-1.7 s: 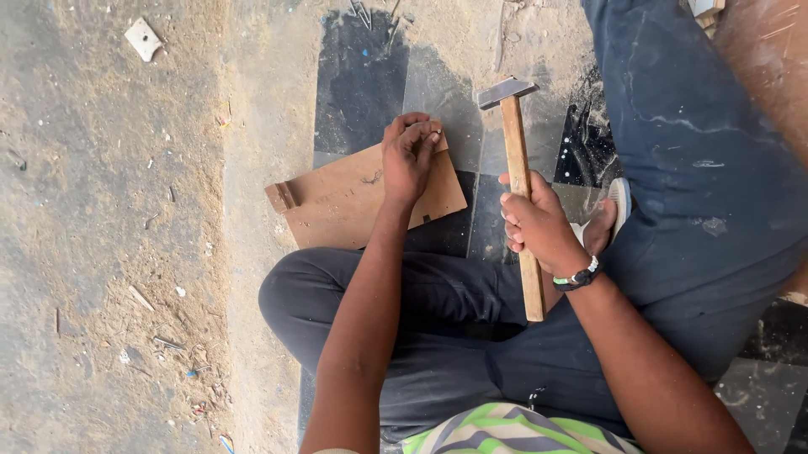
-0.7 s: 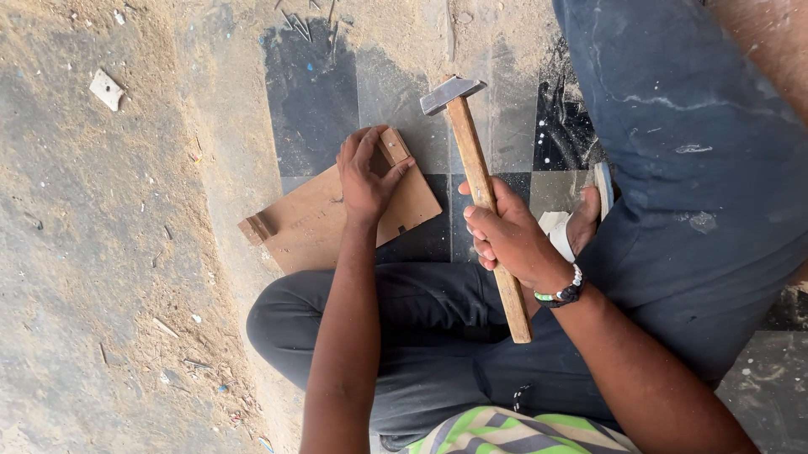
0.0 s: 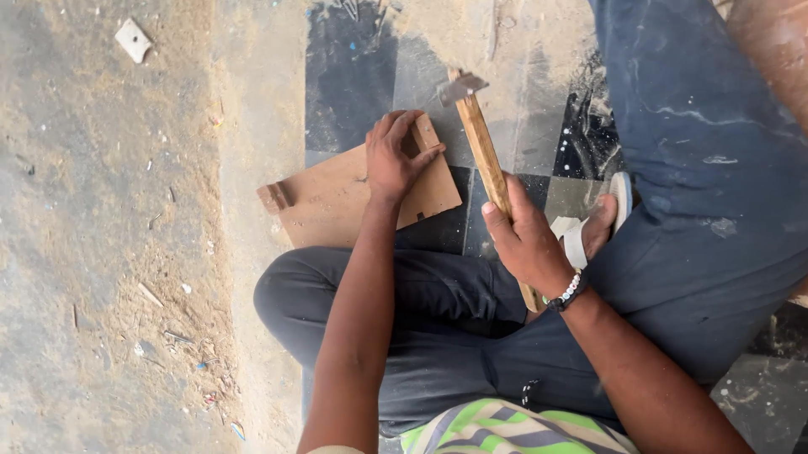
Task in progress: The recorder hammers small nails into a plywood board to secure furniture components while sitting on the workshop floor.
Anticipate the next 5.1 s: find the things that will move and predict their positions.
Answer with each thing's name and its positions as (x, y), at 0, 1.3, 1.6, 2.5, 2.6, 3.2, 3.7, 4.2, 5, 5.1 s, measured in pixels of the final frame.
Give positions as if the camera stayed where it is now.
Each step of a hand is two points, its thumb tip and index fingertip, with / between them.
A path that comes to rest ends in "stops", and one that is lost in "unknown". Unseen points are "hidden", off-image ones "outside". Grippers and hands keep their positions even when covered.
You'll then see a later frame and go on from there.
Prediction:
wooden-handled hammer: (492, 177) (474, 191) (510, 161) (497, 178) (498, 182) (496, 180) (521, 168) (526, 169) (482, 168) (523, 167)
right hand: (486, 207)/(486, 181) (478, 221)/(486, 215) (488, 210)/(489, 197) (489, 211)/(488, 200) (489, 211)/(488, 200) (486, 223)/(485, 204) (500, 217)/(500, 202) (489, 218)/(486, 202) (481, 204)/(481, 201) (489, 214)/(488, 205)

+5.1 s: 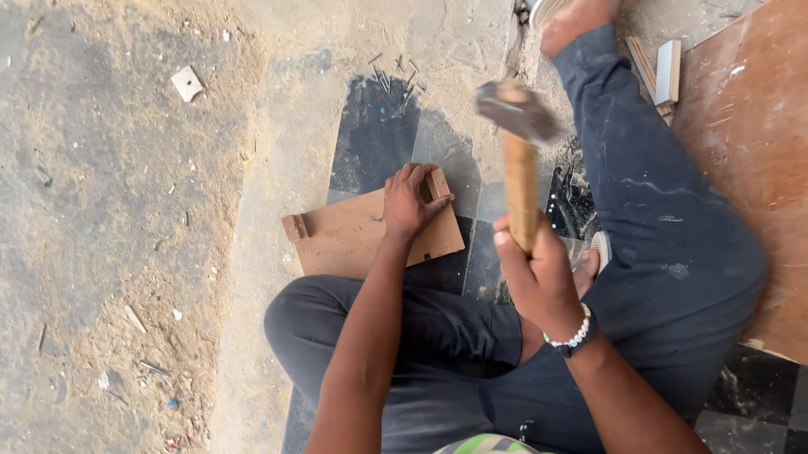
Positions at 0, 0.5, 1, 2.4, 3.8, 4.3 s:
wooden-handled hammer: (523, 202) (547, 198) (571, 199) (512, 208) (480, 230) (475, 235)
left hand: (450, 196)/(433, 165) (449, 196)/(432, 165) (450, 199)/(434, 167) (436, 199)/(423, 163) (429, 200)/(414, 164) (430, 200)/(414, 163)
right hand: (494, 239)/(492, 232) (501, 232)/(501, 224) (509, 233)/(511, 229) (514, 203)/(488, 211) (483, 224)/(465, 230) (477, 226)/(460, 233)

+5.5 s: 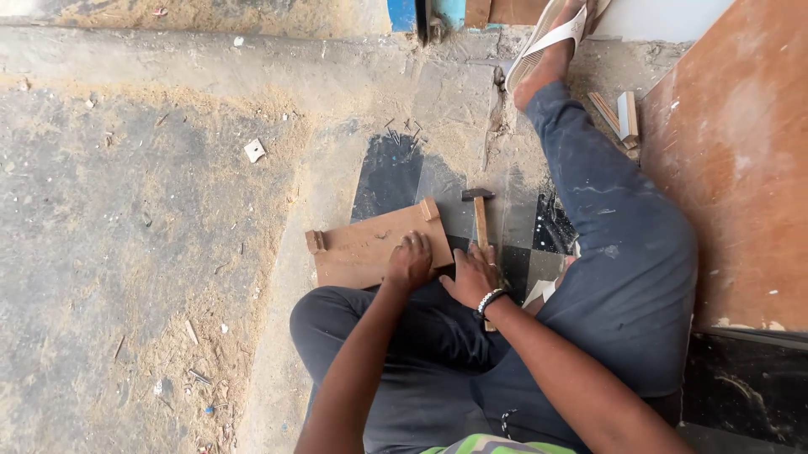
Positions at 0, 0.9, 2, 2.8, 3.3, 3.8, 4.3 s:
wooden-handled hammer: (482, 242) (498, 280) stops
small plywood board with corner blocks: (380, 248) (419, 234) (501, 46) (479, 130) (569, 58) (522, 103) (510, 132)
left hand: (431, 265)/(416, 232) (385, 219)/(370, 189) (406, 11)/(397, 42) (373, 81)/(388, 87) (513, 8)/(492, 5) (462, 85)/(451, 66) (436, 142)/(434, 110)
right hand: (441, 277)/(456, 252) (391, 216)/(388, 167) outside (573, 137)/(552, 106) (631, 80)/(633, 84) (593, 131)/(595, 122) (587, 155)/(582, 145)

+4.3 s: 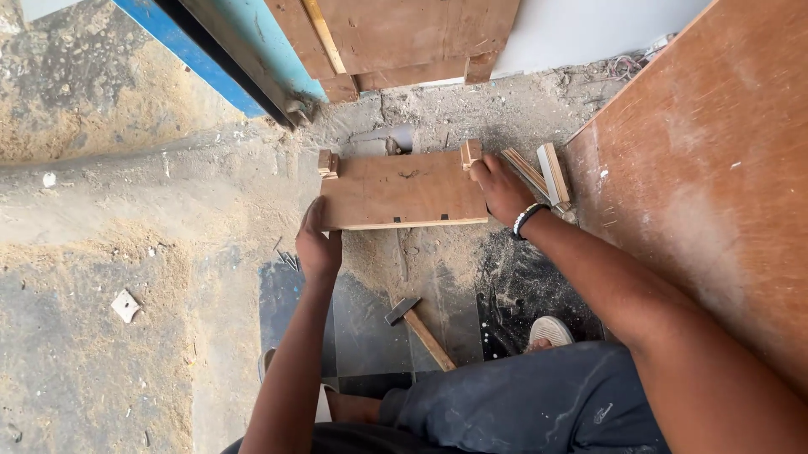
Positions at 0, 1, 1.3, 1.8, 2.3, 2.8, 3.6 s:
small plywood board with corner blocks: (404, 189) (426, 121) (424, 120) (415, 117) (436, 119) (434, 119) (433, 128)
left hand: (335, 224)/(319, 197) (359, 123)/(340, 125) (363, 124)/(343, 121) (383, 135)/(317, 124) (385, 137)/(338, 126) (385, 144)/(339, 130) (392, 151)/(345, 130)
right hand: (487, 183)/(478, 176) (486, 120)/(498, 123) (485, 119)/(497, 123) (476, 124)/(487, 121) (495, 118)/(499, 126) (495, 119)/(501, 119) (478, 145)/(501, 117)

